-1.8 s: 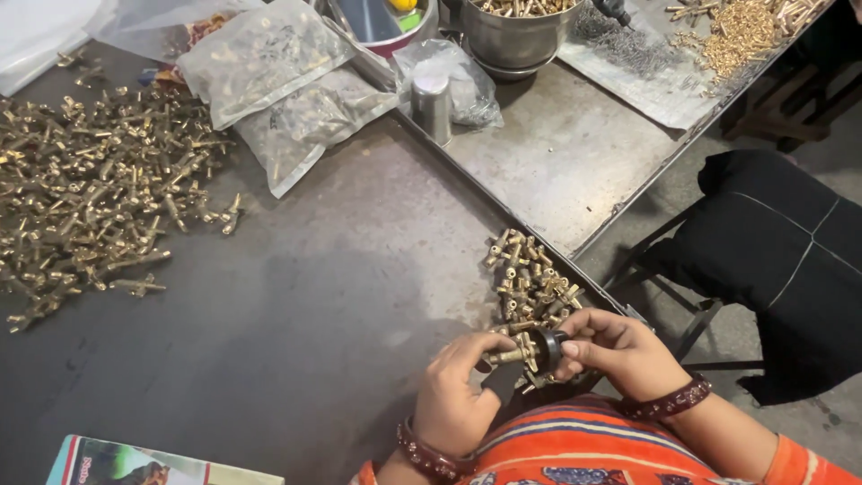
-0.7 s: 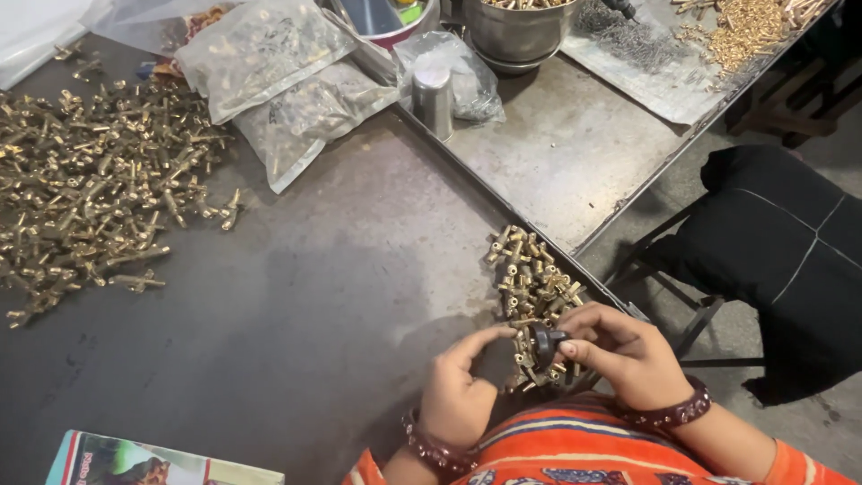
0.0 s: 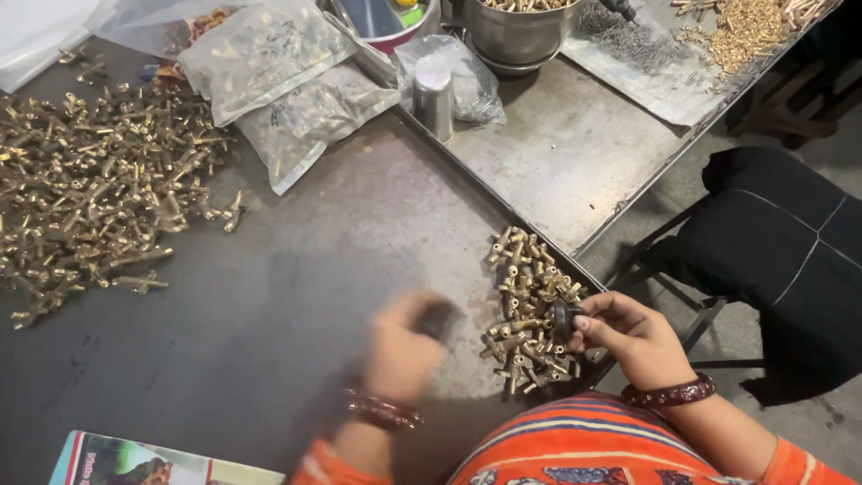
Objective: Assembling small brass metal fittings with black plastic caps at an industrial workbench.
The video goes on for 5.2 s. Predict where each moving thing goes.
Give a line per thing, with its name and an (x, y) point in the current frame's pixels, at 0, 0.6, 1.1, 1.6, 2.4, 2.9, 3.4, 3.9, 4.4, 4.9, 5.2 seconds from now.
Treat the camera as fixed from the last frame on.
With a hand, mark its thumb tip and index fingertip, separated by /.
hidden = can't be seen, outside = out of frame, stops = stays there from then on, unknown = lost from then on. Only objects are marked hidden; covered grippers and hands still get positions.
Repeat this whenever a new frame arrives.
black plastic knob: (564, 321) (563, 324) (553, 332) (545, 345) (548, 339) (548, 337) (570, 316) (555, 328) (549, 342) stops
brass valve fitting: hidden (509, 324) (512, 329) (517, 346) (517, 341) (521, 341) hidden hidden hidden hidden hidden
left hand: (423, 322)/(429, 295) (489, 363)/(488, 346) (491, 344)/(502, 327) (503, 351)/(520, 333) (499, 348)/(517, 346) (510, 347)/(518, 320) (362, 282)/(368, 253) (494, 345)/(497, 322) (510, 350)/(516, 330) (503, 359)/(511, 324) (517, 351)/(521, 327)
right hand: (586, 323)/(581, 316) (582, 326)/(578, 318) (576, 341)/(571, 327) (571, 354)/(563, 336) (574, 351)/(569, 329) (572, 344)/(565, 329) (593, 318)/(587, 308) (581, 335)/(574, 319) (572, 348)/(564, 333) stops

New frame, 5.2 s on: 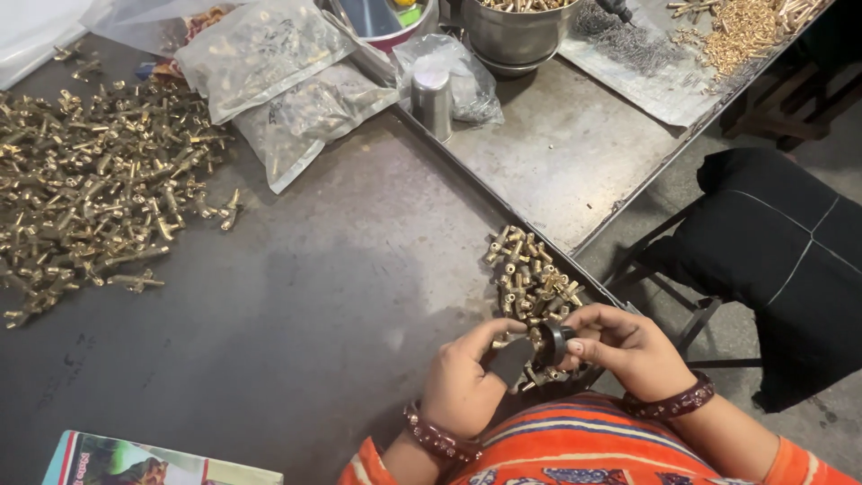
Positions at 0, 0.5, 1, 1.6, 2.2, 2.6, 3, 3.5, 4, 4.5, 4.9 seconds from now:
black plastic knob: (555, 342) (543, 346) (539, 348) (572, 316) (567, 326) (567, 325) (565, 328) (564, 329) (555, 336) (551, 343) (544, 345)
brass valve fitting: hidden hidden hidden hidden hidden hidden hidden (516, 336) (520, 353) stops
left hand: (518, 351)/(522, 326) (513, 341)/(522, 355) (498, 336)/(511, 355) (419, 328)/(431, 299) (498, 314)/(493, 295) (502, 317)/(498, 285) (500, 314)/(494, 291) (506, 346)/(511, 322) (501, 374)/(511, 347) (510, 364)/(512, 344) (498, 347)/(513, 336)
right hand: (577, 344)/(565, 329) (571, 350)/(560, 334) (567, 360)/(562, 339) (589, 321)/(581, 312) (588, 328)/(582, 320) (586, 328)/(579, 319) (586, 330)/(579, 319) (583, 334)/(574, 321) (575, 342)/(566, 327) (572, 345)/(561, 332) (570, 347)/(557, 331)

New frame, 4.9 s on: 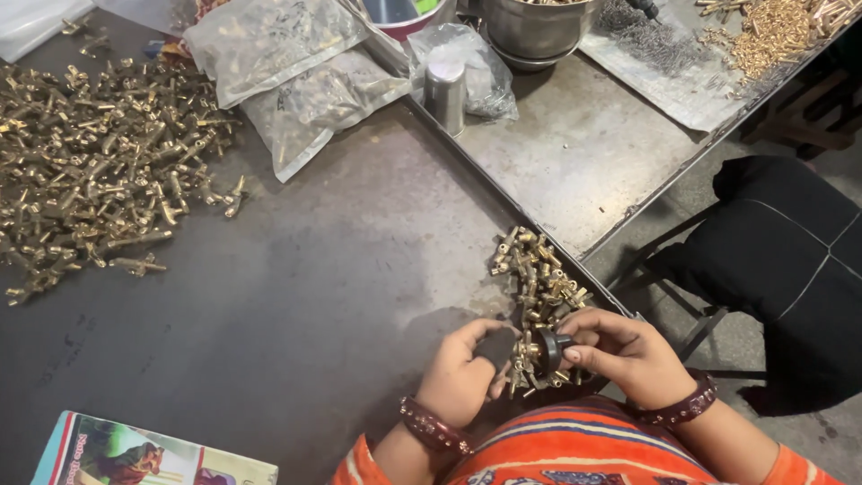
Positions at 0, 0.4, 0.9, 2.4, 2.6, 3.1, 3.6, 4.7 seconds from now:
black plastic knob: (550, 349) (552, 342) (550, 350) (566, 342) (557, 342) (559, 350) (564, 349) (553, 352)
brass valve fitting: hidden hidden hidden (513, 346) (523, 347) stops
left hand: (504, 349)/(520, 338) (497, 343)/(513, 352) (503, 353)/(523, 339) (491, 373)/(506, 344) (519, 366)/(519, 348) (503, 360)/(519, 331) (522, 375)/(529, 340) (503, 367)/(524, 341)
right hand: (576, 353)/(564, 335) (576, 354)/(572, 333) (574, 360)/(571, 339) (591, 345)/(582, 331) (583, 350)/(574, 335) (585, 354)/(576, 339) (587, 353)/(575, 335) (580, 366)/(576, 346)

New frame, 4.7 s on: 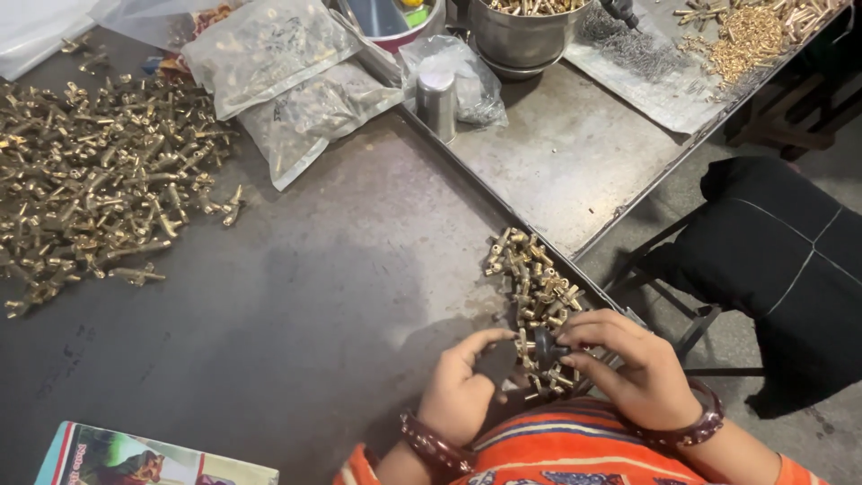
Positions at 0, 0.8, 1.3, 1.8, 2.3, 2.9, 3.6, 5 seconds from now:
black plastic knob: (545, 349) (578, 316) (573, 326) (572, 326) (558, 340) (551, 347) (550, 343) (576, 320)
left hand: (498, 366)/(517, 340) (492, 351)/(509, 325) (517, 389)/(534, 366) (518, 395)/(533, 369) (505, 363)/(518, 331) (507, 365)/(520, 349) (500, 362)/(523, 328) (507, 370)/(519, 349)
right hand: (572, 361)/(568, 342) (600, 318)/(593, 311) (596, 323)/(587, 317) (595, 324)/(587, 318) (585, 342)/(573, 329) (576, 355)/(569, 337) (574, 343)/(565, 335) (599, 321)/(591, 312)

